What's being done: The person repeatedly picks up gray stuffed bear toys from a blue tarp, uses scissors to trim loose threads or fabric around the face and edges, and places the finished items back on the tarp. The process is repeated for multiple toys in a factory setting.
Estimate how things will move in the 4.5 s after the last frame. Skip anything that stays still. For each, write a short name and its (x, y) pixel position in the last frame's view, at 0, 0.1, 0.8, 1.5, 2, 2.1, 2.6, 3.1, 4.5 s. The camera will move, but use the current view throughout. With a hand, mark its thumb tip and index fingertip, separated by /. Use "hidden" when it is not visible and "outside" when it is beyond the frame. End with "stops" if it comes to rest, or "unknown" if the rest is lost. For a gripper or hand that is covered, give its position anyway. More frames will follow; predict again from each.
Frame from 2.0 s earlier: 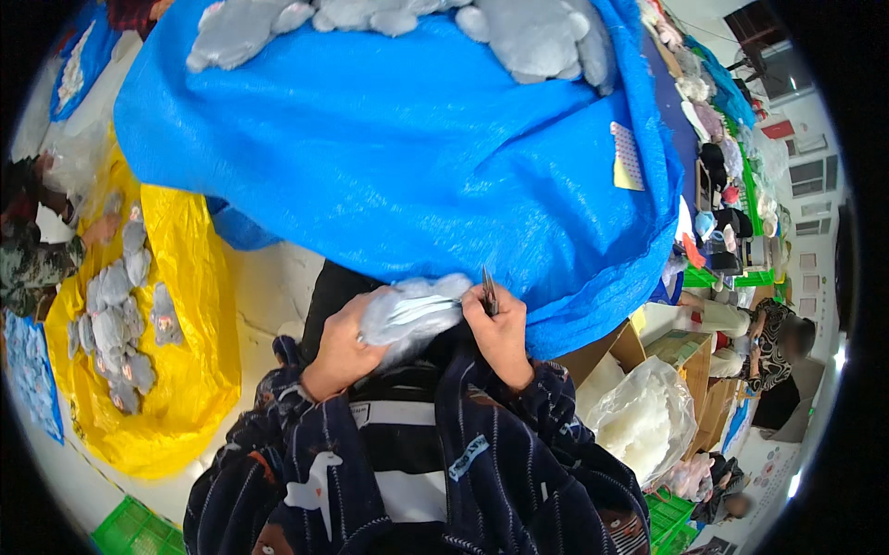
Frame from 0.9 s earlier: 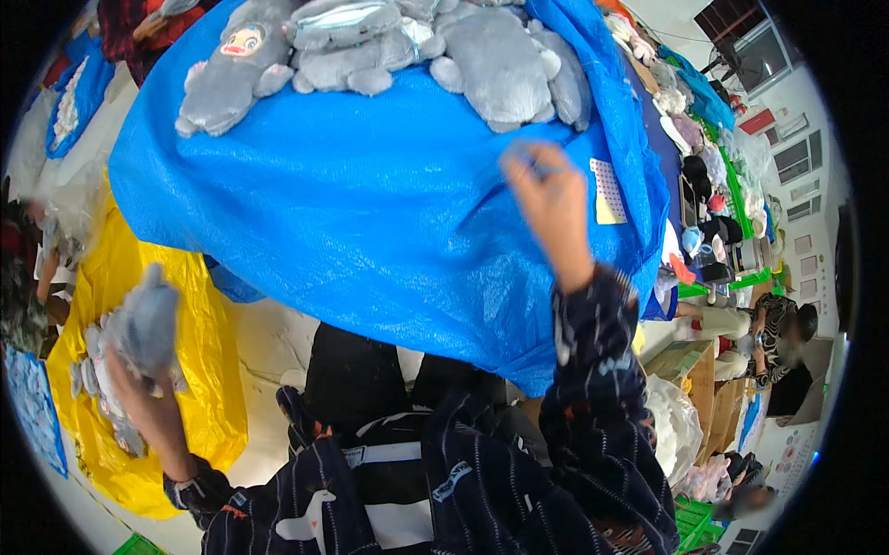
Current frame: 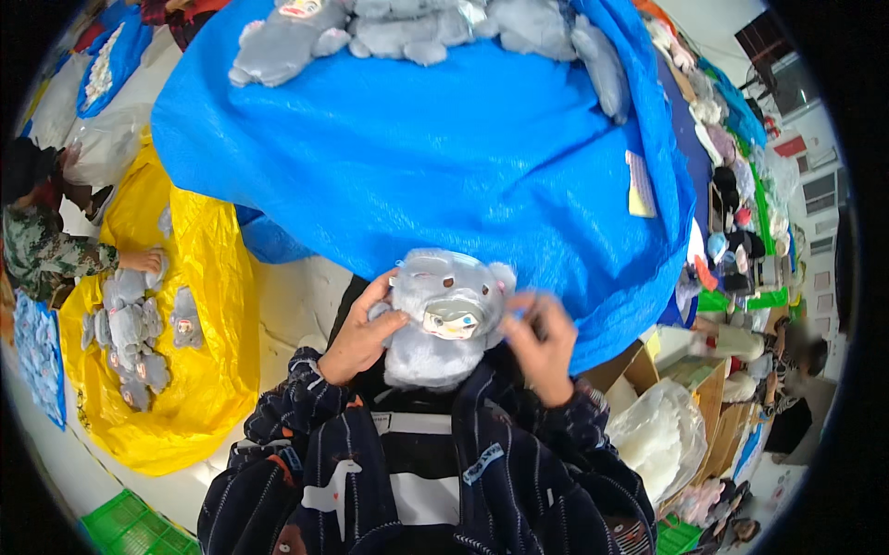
small metal thread scissors: (520, 316) (531, 312) (486, 335) (493, 337) (540, 296) (535, 302) (567, 315) (503, 341) (512, 292)
gray plush bear toy: (442, 316) (449, 335) (438, 344) (446, 347) (445, 344) (445, 345) (432, 341) (425, 342) (433, 324)
left hand: (408, 314)/(408, 269) (410, 339)/(412, 290) (421, 296)/(430, 304) (439, 306)/(444, 313) (438, 301)/(443, 310) (439, 301)/(442, 310) (407, 295)/(416, 297) (377, 315)/(397, 300) (413, 346)/(417, 336)
right hand: (490, 337)/(494, 313) (505, 316)/(513, 300) (485, 352)/(493, 317) (492, 348)/(494, 316) (535, 306)/(516, 291) (511, 315)/(504, 292) (540, 307)/(542, 313) (487, 345)/(486, 342) (497, 290)/(494, 279)

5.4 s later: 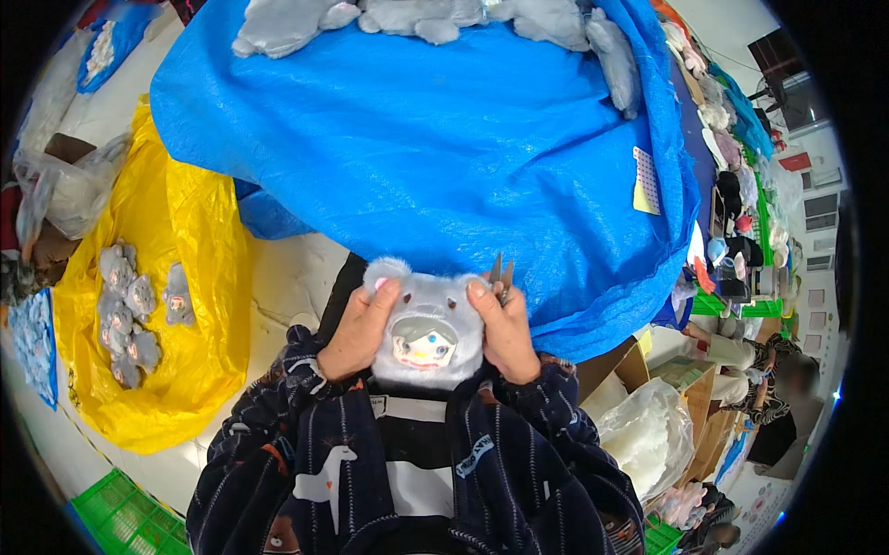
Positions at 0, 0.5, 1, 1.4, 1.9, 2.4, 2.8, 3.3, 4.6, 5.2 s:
small metal thread scissors: (500, 280) (572, 169) (656, 86) (494, 306) (496, 288) (496, 302) (491, 307) (494, 292) (445, 312) (463, 306)
gray plush bear toy: (426, 329) (174, 291) (145, 208) stops
gray plush bear toy: (615, 62) (615, 62) (617, 67) (422, 243) (416, 320) (422, 328) (426, 322) (426, 318) (416, 328) (417, 330)
left hand: (392, 284)/(414, 287) (111, 297)/(108, 285) (334, 264)/(340, 254) (407, 261)/(409, 226) (388, 310)/(393, 274) (380, 279)/(406, 282) (378, 274)/(406, 276) (402, 354)/(402, 307) (406, 328)/(414, 320) (409, 330)/(413, 328)
right hand: (471, 287)/(471, 299) (547, 159)/(553, 155) (635, 88)/(640, 86) (474, 317)/(470, 305) (465, 299)/(468, 289) (468, 295)/(478, 290) (469, 299)/(471, 298) (454, 317)/(473, 267) (441, 320)/(441, 286) (440, 321)/(434, 288)

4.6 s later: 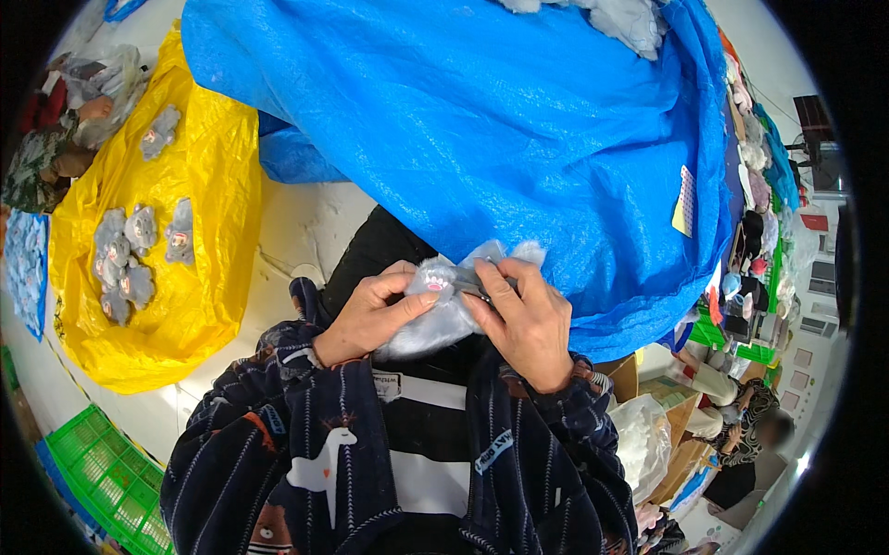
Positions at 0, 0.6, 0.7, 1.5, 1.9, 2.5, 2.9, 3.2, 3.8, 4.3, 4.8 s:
small metal thread scissors: (479, 293) (499, 291) (517, 263) (531, 344) (551, 297) (586, 275) (502, 300) (487, 322) (502, 312) (478, 383) (465, 324)
gray plush bear toy: (447, 305) (447, 308) (447, 308) (440, 291) (454, 294) (452, 297) (448, 304) (450, 304) (447, 309) (455, 310) (431, 326)
left hand: (431, 301)/(439, 294) (434, 305)/(437, 303) (435, 304)/(437, 303) (396, 287)/(408, 283) (402, 306)/(412, 293) (406, 314)/(411, 296) (411, 326)/(418, 304) (442, 331)/(453, 283) (431, 329)/(442, 309) (435, 348)/(448, 336) (405, 346)/(412, 343)
right hand: (472, 300)/(482, 265) (473, 301)/(472, 265) (492, 287)/(497, 245) (510, 335)/(513, 330) (531, 289)/(536, 256) (567, 253)/(569, 250) (491, 304)/(501, 290) (477, 317)/(487, 304) (482, 311)/(490, 300) (484, 370)/(490, 355) (468, 332)/(461, 314)

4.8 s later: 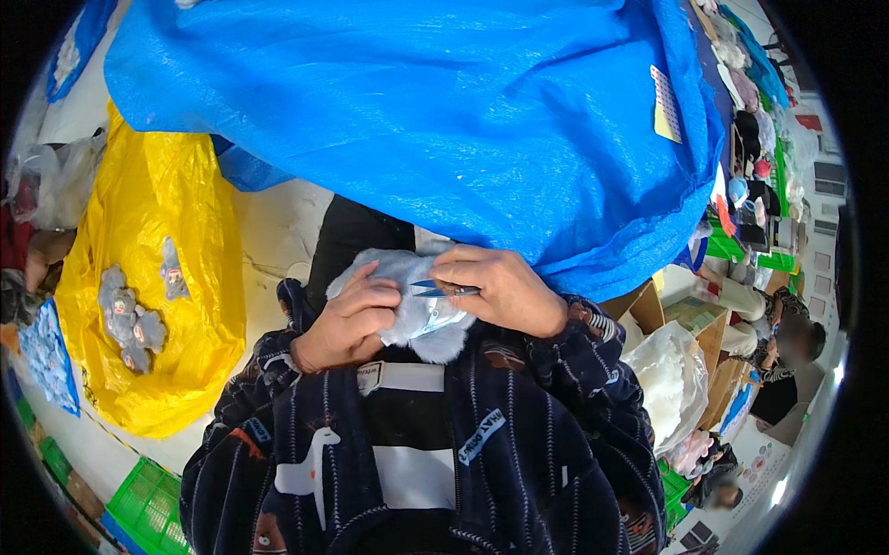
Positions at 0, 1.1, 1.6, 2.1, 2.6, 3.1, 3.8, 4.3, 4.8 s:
small metal thread scissors: (444, 289) (429, 301) (497, 314) (471, 331) (521, 280) (501, 276) (564, 190) (479, 239) (486, 247)
gray plush bear toy: (410, 298) (389, 310) (420, 302) (433, 292) (448, 297) (433, 297) (394, 240) (383, 256) (383, 248)
left hand: (391, 325)/(394, 321) (387, 348)/(380, 301) (401, 329)/(402, 305) (414, 326)/(422, 295) (429, 326)/(444, 315) (405, 324)/(414, 321) (366, 215)/(353, 181) (326, 232)/(354, 214) (358, 282)/(357, 254)
right hand: (449, 296)/(437, 278) (418, 311)/(415, 294) (478, 315)/(476, 296) (477, 337)/(473, 312) (504, 275)/(511, 270) (498, 279)/(504, 273) (527, 185)/(531, 212) (449, 251)/(453, 235) (454, 254)/(455, 241)

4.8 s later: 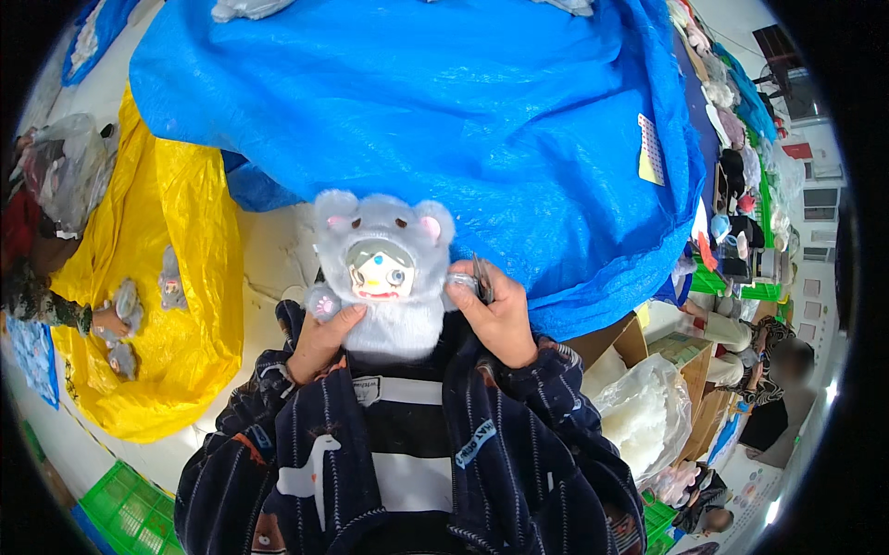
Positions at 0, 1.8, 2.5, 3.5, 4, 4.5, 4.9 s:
small metal thread scissors: (481, 280) (495, 174) (497, 175) (472, 222) (514, 179) (518, 189) (546, 211)
gray plush bear toy: (386, 277) (395, 113) (405, 116) (420, 107) (430, 116) (427, 121) (408, 110)
left hand: (360, 307)/(359, 282) (436, 161)/(456, 153) (440, 168)/(457, 160) (468, 152)/(471, 151) (476, 158)/(488, 159) (472, 168)/(481, 162) (439, 157)/(455, 147)
right hand: (452, 286)/(453, 274) (491, 185)/(502, 161) (497, 179)/(504, 158) (480, 207)/(465, 192) (497, 178)/(499, 162) (495, 182)/(498, 189) (506, 197)/(509, 190)

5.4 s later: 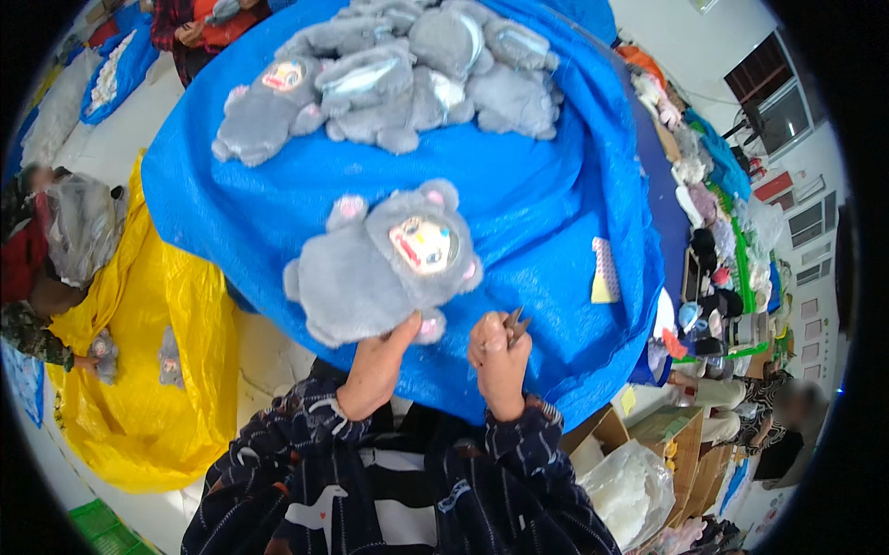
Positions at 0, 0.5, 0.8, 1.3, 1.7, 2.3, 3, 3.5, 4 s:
small metal thread scissors: (514, 327) (525, 203) (542, 134) (513, 315) (554, 390) (465, 381) (477, 358) (484, 365) (444, 392)
gray plush bear toy: (385, 266) (80, 276) (128, 339) (128, 339) (128, 339) hidden hidden hidden hidden
gray plush bear toy: (515, 103) (515, 103) (513, 102) (516, 224) (422, 365) (386, 328) (403, 393) stops
left hand: (414, 319)/(420, 305) (122, 337)/(120, 302) (210, 293)/(214, 281) (440, 333)/(451, 290) (388, 371)/(386, 343) (309, 317)/(329, 293) (356, 376)/(370, 375) (340, 372)/(350, 355) (381, 352)/(387, 374)
right hand: (477, 321)/(471, 326) (511, 197)/(518, 191) (544, 145)/(550, 143) (497, 308)/(501, 295) (496, 405)/(522, 346) (451, 388)/(454, 347) (443, 375)/(449, 362) (445, 373)/(454, 364) (435, 399)/(442, 363)

